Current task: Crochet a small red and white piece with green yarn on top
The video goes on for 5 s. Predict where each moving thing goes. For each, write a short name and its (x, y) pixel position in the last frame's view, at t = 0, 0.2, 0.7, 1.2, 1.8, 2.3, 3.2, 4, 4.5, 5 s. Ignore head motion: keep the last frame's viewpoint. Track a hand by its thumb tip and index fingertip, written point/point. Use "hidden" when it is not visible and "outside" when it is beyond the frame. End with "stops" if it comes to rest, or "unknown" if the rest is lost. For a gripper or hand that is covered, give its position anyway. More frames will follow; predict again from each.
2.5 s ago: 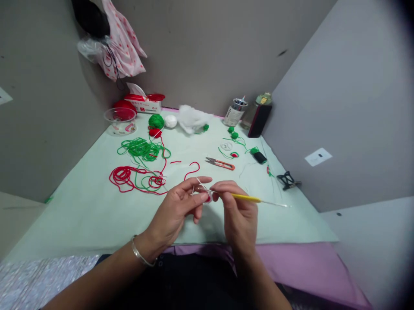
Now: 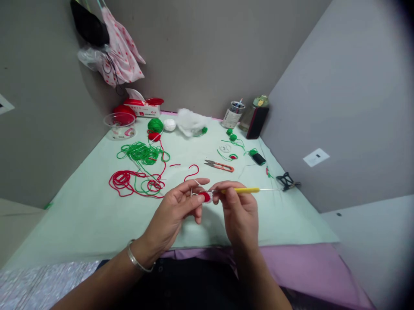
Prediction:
yellow-handled crochet hook: (246, 190) (247, 188) (247, 232) (246, 205) (245, 197) (244, 187) (246, 200) (244, 196) (246, 188) (243, 215)
left hand: (210, 194)/(210, 181) (209, 193)/(209, 181) (210, 198)/(204, 171) (214, 196)/(211, 179) (211, 194)/(212, 180) (210, 192)/(210, 183) (207, 192)/(210, 179) (210, 194)/(211, 182) (207, 194)/(210, 184) (206, 191)/(208, 180)
right hand: (226, 187)/(215, 189) (232, 186)/(218, 191) (213, 211)/(205, 201) (221, 193)/(211, 193) (222, 188)/(213, 189) (232, 184)/(221, 189) (223, 193)/(214, 193) (221, 190)/(212, 191) (232, 187)/(219, 193) (216, 199)/(207, 193)

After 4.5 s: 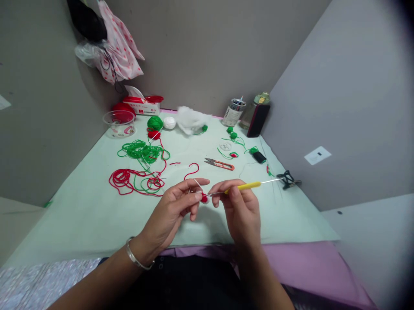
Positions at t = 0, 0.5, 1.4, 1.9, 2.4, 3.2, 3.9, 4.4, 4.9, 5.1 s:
yellow-handled crochet hook: (246, 186) (244, 213) (244, 196) (243, 183) (249, 220) (224, 226) (244, 194) (250, 189) (249, 207) (243, 218)
left hand: (207, 192)/(210, 181) (206, 189)/(209, 178) (211, 191)/(211, 176) (208, 188)/(209, 180) (205, 188)/(205, 174) (210, 191)/(210, 176) (210, 191)/(211, 179) (208, 191)/(208, 183) (202, 191)/(204, 186) (203, 190)/(203, 183)
right hand: (232, 185)/(220, 191) (217, 197)/(208, 191) (220, 187)/(211, 187) (232, 181)/(222, 186) (222, 202)/(209, 198) (208, 200)/(201, 192) (221, 189)/(212, 189) (234, 186)/(220, 191) (221, 198)/(209, 199) (216, 201)/(204, 200)

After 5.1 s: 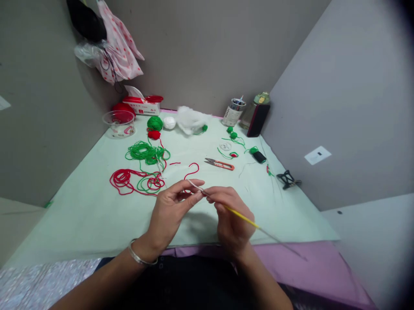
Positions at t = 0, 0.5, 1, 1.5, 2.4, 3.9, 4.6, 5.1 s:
yellow-handled crochet hook: (243, 218) (239, 228) (244, 208) (251, 209) (242, 184) (257, 202) (254, 201) (248, 210)
small red and white crochet piece: (202, 194) (200, 192) (202, 195) (198, 195) (205, 204) (203, 198) (203, 199) (206, 202)
left hand: (203, 191)/(203, 184) (200, 189)/(197, 169) (207, 194)/(203, 175) (205, 190)/(205, 175) (213, 201)/(216, 183) (209, 189)/(207, 180) (210, 191)/(204, 192) (214, 195)/(208, 178)
right hand: (216, 202)/(204, 200) (212, 203)/(202, 201) (217, 199)/(207, 198) (222, 197)/(214, 194) (233, 183)/(223, 192) (234, 193)/(224, 194) (229, 193)/(220, 194) (220, 199)/(211, 198)

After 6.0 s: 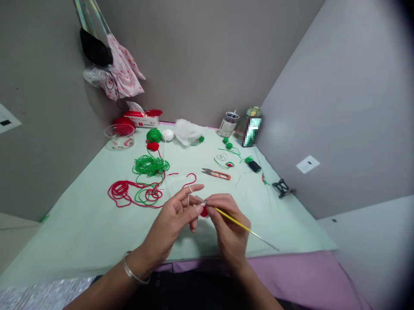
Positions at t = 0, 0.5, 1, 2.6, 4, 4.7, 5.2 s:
yellow-handled crochet hook: (234, 220) (236, 204) (256, 200) (255, 211) (235, 209) (219, 191) (217, 192)
small red and white crochet piece: (204, 211) (214, 212) (246, 209) (247, 232) (217, 226) (206, 212) (203, 213)
white yarn ball: (168, 135) (168, 135) (168, 135) (161, 150) (163, 135) stops
loose bundle of green yarn: (150, 166) (150, 166) (142, 156) (139, 161) stops
loose tangle of red yarn: (127, 192) (127, 192) (127, 192) (127, 192) (139, 195) (136, 196) (122, 190)
left hand: (208, 204)/(205, 187) (204, 204)/(201, 195) (139, 127)/(133, 121) (161, 152)/(164, 144) (135, 194)/(137, 195) (138, 189)/(137, 190) (138, 179)/(144, 179)
right hand: (207, 206)/(205, 204) (215, 203)/(216, 201) (248, 199)/(244, 201) (249, 223)/(244, 222) (216, 219)/(217, 218) (204, 204)/(204, 201) (201, 206)/(201, 203)

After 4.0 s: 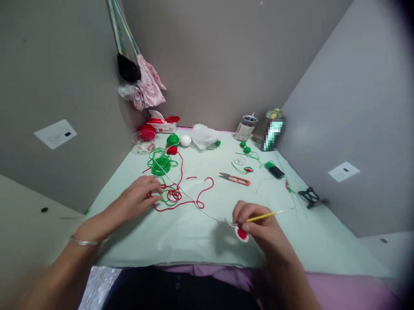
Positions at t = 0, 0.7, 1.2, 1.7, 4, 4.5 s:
yellow-handled crochet hook: (260, 217) (243, 198) (241, 199) (241, 200) stops
small red and white crochet piece: (241, 233) (230, 218) (227, 219) (227, 221) (229, 226) (229, 226)
loose bundle of green yarn: (160, 164) (160, 164) (160, 164) hidden (160, 159) (153, 145)
loose tangle of red yarn: (165, 197) (162, 198) (152, 192) stops
left hand: (160, 195)/(160, 197) (161, 191)/(160, 192) (161, 181)/(166, 182) unknown
right hand: (240, 226)/(241, 225) (228, 210)/(227, 207) (224, 212)/(224, 208) (225, 215)/(225, 212) (225, 221)/(226, 218) (225, 221)/(225, 218)

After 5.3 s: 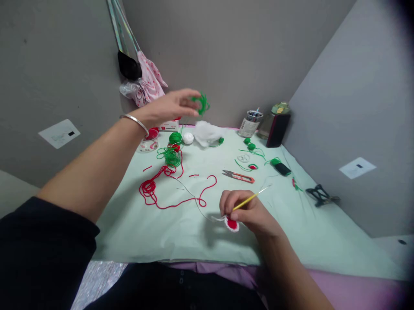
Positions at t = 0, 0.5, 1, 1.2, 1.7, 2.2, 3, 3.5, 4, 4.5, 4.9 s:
loose bundle of green yarn: (201, 104) (203, 162) (203, 162) (203, 162) (203, 162) (174, 156) (164, 146) (203, 161) (207, 153) (198, 19) (266, 94)
left hand: (196, 115)/(201, 104) (172, 164)/(169, 164) (154, 129)/(152, 132) (148, 128)/(147, 129) (167, 144)/(165, 140) (166, 142)/(164, 138) (163, 114)/(155, 112) unknown

